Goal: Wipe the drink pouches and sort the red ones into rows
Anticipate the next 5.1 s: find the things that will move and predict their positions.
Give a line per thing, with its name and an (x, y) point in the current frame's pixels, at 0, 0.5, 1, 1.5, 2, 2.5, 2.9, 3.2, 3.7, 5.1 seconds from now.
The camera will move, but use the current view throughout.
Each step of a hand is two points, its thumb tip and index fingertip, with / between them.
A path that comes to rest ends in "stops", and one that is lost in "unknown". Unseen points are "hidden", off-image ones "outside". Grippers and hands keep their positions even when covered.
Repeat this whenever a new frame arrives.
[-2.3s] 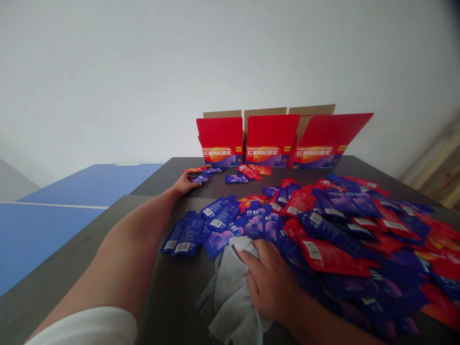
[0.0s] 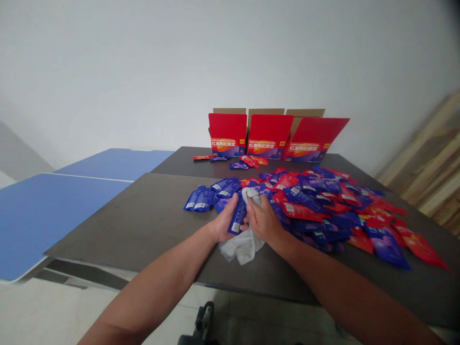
grey wiping cloth: (243, 240) (239, 239) (242, 238) (238, 237) (243, 236) (245, 229) (244, 228) (243, 229) (241, 235) (241, 239)
blue drink pouch: (238, 215) (230, 210) (235, 213) (230, 204) (236, 211) (235, 204) (230, 197) (233, 196) (238, 203) (237, 215)
left hand: (241, 198)/(250, 208) (232, 196)/(244, 195) (237, 209)/(248, 197) (231, 198)/(239, 186) (238, 204)/(246, 195) (233, 195)/(245, 192) (228, 192)/(236, 189) (233, 192)/(236, 190) (237, 195)/(240, 189) (233, 189)/(254, 202)
right hand: (249, 207)/(244, 195) (248, 218)/(238, 206) (253, 212)/(243, 198) (251, 217)/(239, 210) (256, 210)/(245, 198) (260, 204)/(255, 188) (258, 204)/(252, 191) (257, 206)/(250, 192) (253, 215)/(240, 206) (247, 215)/(237, 205)

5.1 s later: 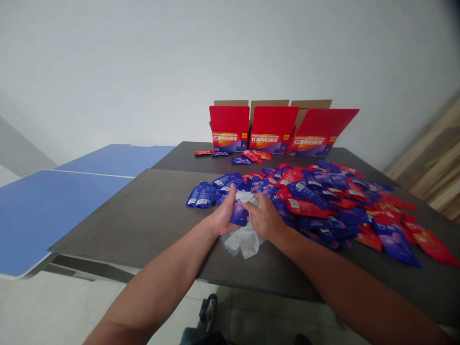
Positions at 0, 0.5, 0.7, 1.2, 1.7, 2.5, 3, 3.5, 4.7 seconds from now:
grey wiping cloth: (244, 236) (248, 229) (247, 227) (243, 226) (240, 227) (236, 236) (235, 239) (236, 238) (242, 232)
blue drink pouch: (240, 212) (245, 205) (238, 197) (222, 192) (219, 193) (227, 204) stops
blue drink pouch: (241, 161) (241, 161) (241, 161) (241, 161) (241, 161) (241, 161) (243, 161) (244, 165) (237, 205)
left hand: (235, 185)/(257, 198) (248, 218)/(253, 203) (242, 198)/(245, 187) (230, 191)/(222, 178) (226, 193)/(218, 186) (243, 172)/(241, 174) (243, 168)/(238, 159) (245, 170)/(244, 166) (235, 189)/(247, 191)
right hand: (250, 212)/(239, 201) (259, 201)/(256, 182) (260, 201)/(255, 183) (257, 203)/(250, 188) (252, 207)/(244, 193) (242, 219)/(234, 212) (240, 222)/(234, 216) (241, 220)/(235, 216) (251, 209)/(240, 195)

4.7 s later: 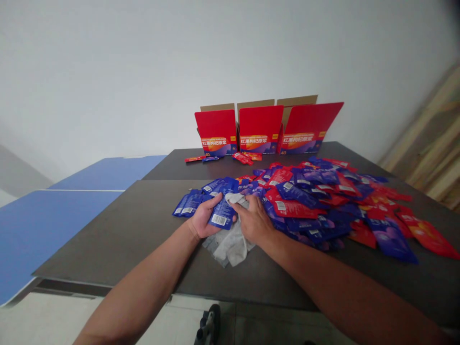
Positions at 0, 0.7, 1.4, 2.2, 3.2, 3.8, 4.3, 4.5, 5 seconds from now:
blue drink pouch: (224, 212) (218, 209) (227, 214) (217, 192) (228, 213) (220, 206) (224, 217) (223, 214) (173, 181)
left hand: (221, 195)/(234, 196) (218, 191)/(235, 196) (225, 192)/(244, 203) (216, 188)/(219, 183) (229, 204)/(237, 195) (217, 186)/(238, 195) (232, 201)/(240, 206) (232, 211)/(240, 202) (183, 180)/(174, 174)
right hand: (239, 214)/(228, 201) (236, 223)/(223, 217) (242, 212)/(236, 192) (246, 209)/(240, 188) (248, 210)/(238, 192) (235, 226)/(223, 225) (242, 210)/(237, 192) (246, 207)/(242, 189) (243, 210)/(236, 195)

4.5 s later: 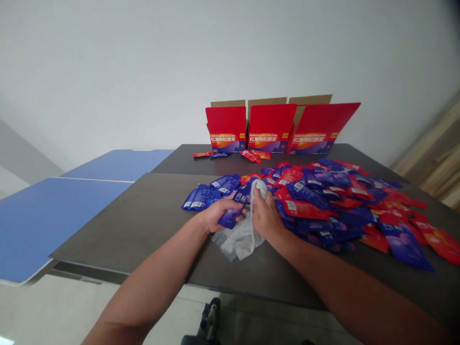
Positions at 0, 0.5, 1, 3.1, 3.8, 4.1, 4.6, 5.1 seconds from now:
grey wiping cloth: (242, 234) (238, 231) (236, 232) (233, 238) (236, 233) (239, 233) (240, 236) (243, 232)
blue drink pouch: (234, 210) (184, 175) (189, 192) hidden (179, 202) stops
red drink pouch: (251, 156) (251, 156) (251, 156) (236, 149) (223, 187) (232, 187) (238, 200) (236, 203)
left hand: (243, 207)/(250, 198) (193, 174)/(185, 167) (198, 188)/(186, 191) (232, 151)/(234, 152) (222, 180)/(217, 176) (234, 184)/(233, 179) (235, 183)/(250, 187) (236, 188)/(248, 194)
right hand: (255, 204)/(252, 186) (252, 207)/(245, 192) (248, 210)/(239, 196) (242, 219)/(237, 215) (249, 209)/(244, 195) (251, 207)/(246, 192) (250, 211)/(238, 199) (258, 202)/(256, 184)

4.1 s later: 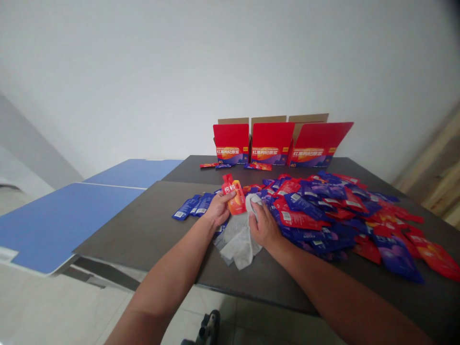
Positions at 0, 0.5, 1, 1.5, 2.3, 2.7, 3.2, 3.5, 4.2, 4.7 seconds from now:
grey wiping cloth: (239, 239) (240, 242) (243, 238) (240, 240) (238, 241) (240, 242) (238, 237) (235, 241) (241, 253) (236, 249)
red drink pouch: (234, 196) (239, 208) (236, 210) (238, 208) (237, 213) (237, 216) (233, 203) (231, 197) (283, 176) hidden
left hand: (236, 193)/(235, 188) (237, 192)/(251, 196) (238, 197)/(249, 203) (237, 191)/(253, 200) unknown
right hand: (251, 215)/(246, 201) (250, 219)/(240, 207) (258, 211)/(257, 193) (247, 223)/(235, 213) (247, 222)/(237, 211) (248, 219)/(238, 206) (252, 215)/(247, 202) (244, 223)/(243, 224) (242, 226)/(241, 225) (241, 228)/(240, 227)

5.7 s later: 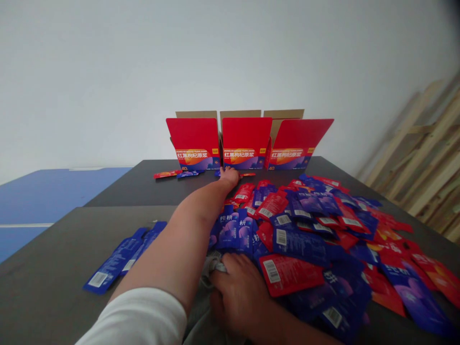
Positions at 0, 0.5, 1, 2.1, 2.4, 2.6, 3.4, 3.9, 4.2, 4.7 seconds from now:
grey wiping cloth: (206, 302) (201, 323) (205, 312) (213, 323) (207, 339) (205, 340) (215, 330) (213, 340) (218, 329) (210, 333)
red drink pouch: (243, 174) (230, 173) (186, 229) (197, 273) (198, 256) (201, 250) (201, 271) (212, 259) (206, 253) (196, 245)
left hand: (242, 178)/(240, 178) (231, 173)/(233, 177) (192, 235)/(193, 220) (202, 260)/(217, 242) (195, 233)/(217, 234) (196, 228)/(219, 227) (204, 239)/(223, 250) (216, 243)/(226, 245) unknown
right hand: (215, 295)/(216, 290) (214, 283)/(213, 279) (221, 268)/(216, 250) (230, 257)/(223, 240) (221, 278)/(213, 260) (205, 301)/(196, 289) (233, 265)/(235, 250) (218, 281)/(218, 266) (235, 259)/(241, 246) (231, 268)/(235, 253)

